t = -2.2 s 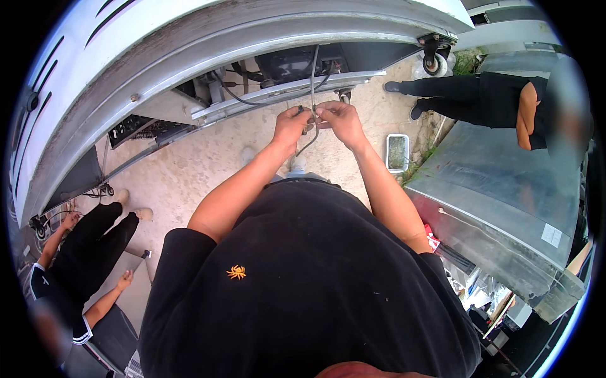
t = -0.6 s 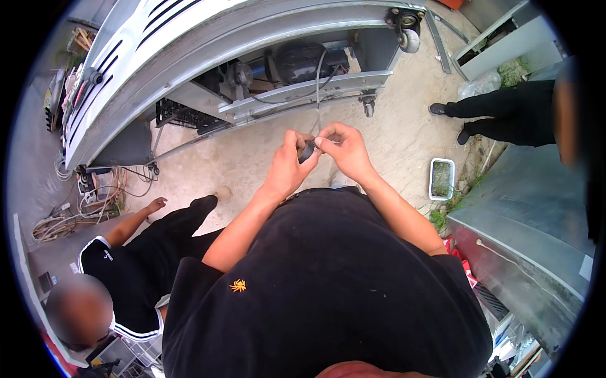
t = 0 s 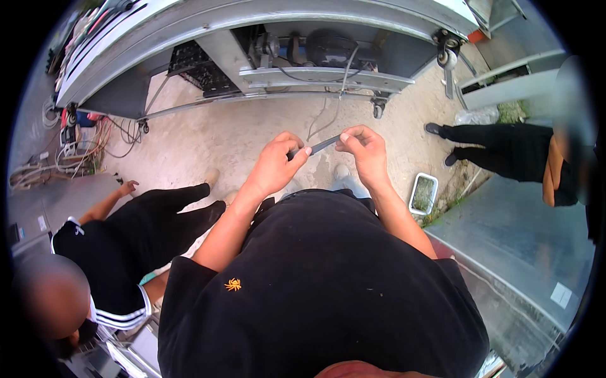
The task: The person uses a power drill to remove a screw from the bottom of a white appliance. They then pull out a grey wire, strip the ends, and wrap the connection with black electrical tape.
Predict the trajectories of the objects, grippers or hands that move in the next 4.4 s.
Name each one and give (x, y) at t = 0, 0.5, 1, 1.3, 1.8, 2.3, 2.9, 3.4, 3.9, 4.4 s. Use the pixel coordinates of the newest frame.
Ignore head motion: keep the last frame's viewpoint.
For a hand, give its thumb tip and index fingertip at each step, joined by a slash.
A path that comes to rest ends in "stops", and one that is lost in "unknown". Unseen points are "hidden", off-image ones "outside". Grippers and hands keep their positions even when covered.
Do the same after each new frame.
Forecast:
black electrical tape roll: (294, 154) (316, 132) (345, 126) (337, 115) (333, 111) (329, 121) (348, 119) (239, 16) outside outside
strip of black tape: hidden hidden hidden hidden hidden hidden (373, 106) (396, 97) (389, 127) (385, 120)
left hand: (307, 149)/(298, 155) (333, 121)/(319, 136) (343, 100)/(346, 118) (338, 88)/(343, 105) (336, 82)/(345, 102) (345, 91)/(344, 117) (364, 131)/(359, 98) (267, 13)/(240, 3) outside (333, 103)/(328, 99)
right hand: (344, 134)/(343, 135) (360, 131)/(356, 124) (371, 137)/(376, 107) (367, 124)/(368, 98) (358, 108)/(355, 93) (370, 118)/(355, 109) (367, 108)/(365, 108) (401, 105)/(395, 112) (390, 121)/(386, 127) (384, 114)/(380, 120)

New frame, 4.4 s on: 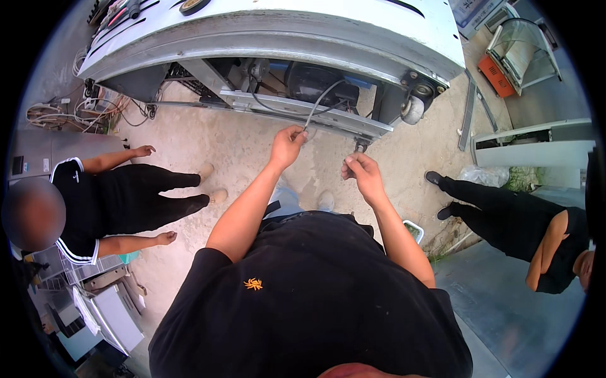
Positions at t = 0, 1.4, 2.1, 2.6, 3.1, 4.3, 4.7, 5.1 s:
grey power cable: (305, 130) (295, 116) (299, 111) (300, 118) (302, 121) (305, 119) stops
strip of black tape: (348, 165) (302, 123) (303, 118) (303, 119) (308, 119) (308, 117) (313, 116) (317, 115)
left hand: (305, 136)/(303, 130) (296, 123)/(294, 116) (294, 117)/(295, 114) (299, 124)/(297, 113) (302, 128)/(300, 116) (300, 117)/(303, 115) (305, 112)/(309, 115) (306, 113)/(310, 115)
right hand: (348, 158)/(343, 164) (307, 121)/(299, 119) (312, 129)/(303, 113) (307, 120)/(304, 121) (309, 123)/(305, 124) (311, 121)/(307, 123) stops

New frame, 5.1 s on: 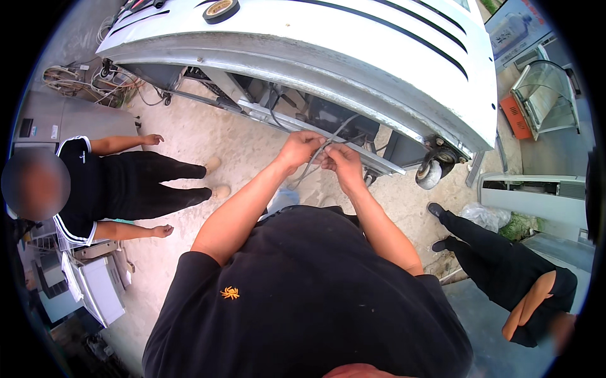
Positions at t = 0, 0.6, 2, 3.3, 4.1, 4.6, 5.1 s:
grey power cable: (325, 145) (326, 145) (329, 145) (331, 146) (339, 145) (337, 152) (336, 151)
left hand: (322, 139)/(326, 141) (322, 142)/(325, 146) (322, 146)/(323, 143) (326, 151)/(327, 146) (335, 151)/(333, 145) (328, 158)/(333, 152) (332, 160)/(334, 151)
right hand: (329, 147)/(325, 150) (328, 149)/(326, 154) (331, 149)/(327, 151) (336, 149)/(330, 150) (341, 146)/(337, 150) (340, 156)/(335, 160) (336, 156)/(337, 162)

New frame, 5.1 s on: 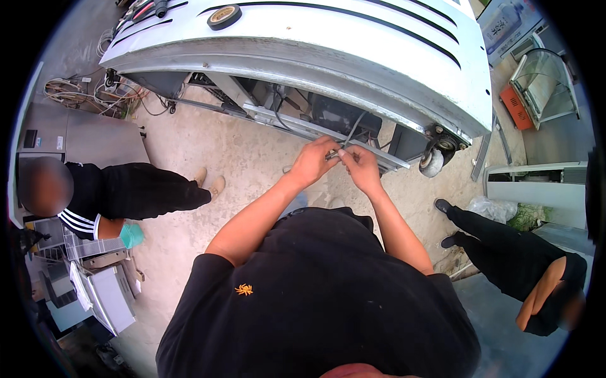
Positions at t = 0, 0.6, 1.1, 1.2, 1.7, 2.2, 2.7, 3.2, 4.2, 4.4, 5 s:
left hand: (337, 157)/(338, 149) (328, 147)/(332, 149) (333, 150)/(333, 154) (333, 152)/(334, 152) (336, 154)/(338, 149) (340, 151)/(341, 146) (340, 150)/(342, 151) (337, 150)/(338, 149) stops

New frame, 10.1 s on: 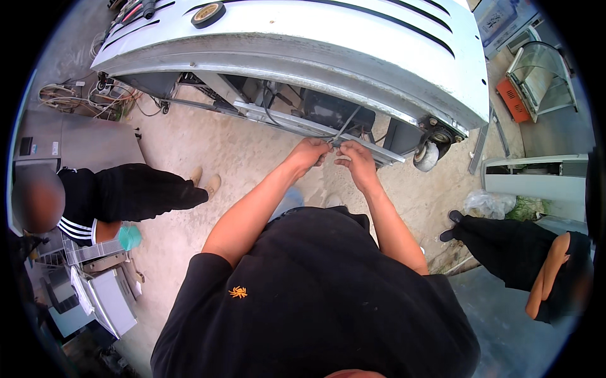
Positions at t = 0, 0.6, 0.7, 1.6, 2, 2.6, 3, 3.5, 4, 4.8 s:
grey power cable: (333, 144) (334, 144) (332, 144) (332, 150) (334, 153) stops
left hand: (330, 146)/(330, 153) (332, 147)/(331, 152) (331, 147)/(331, 152) (328, 152)/(328, 155) (332, 152)/(333, 158) (333, 159)/(333, 158) stops
right hand: (345, 147)/(340, 148) (339, 147)/(334, 147) (337, 146)/(332, 146) (337, 151)/(331, 149) (343, 154)/(338, 154) (345, 155)/(341, 156) (343, 156)/(339, 158) (335, 157)/(333, 157) (340, 158)/(338, 162) (340, 151)/(332, 152)

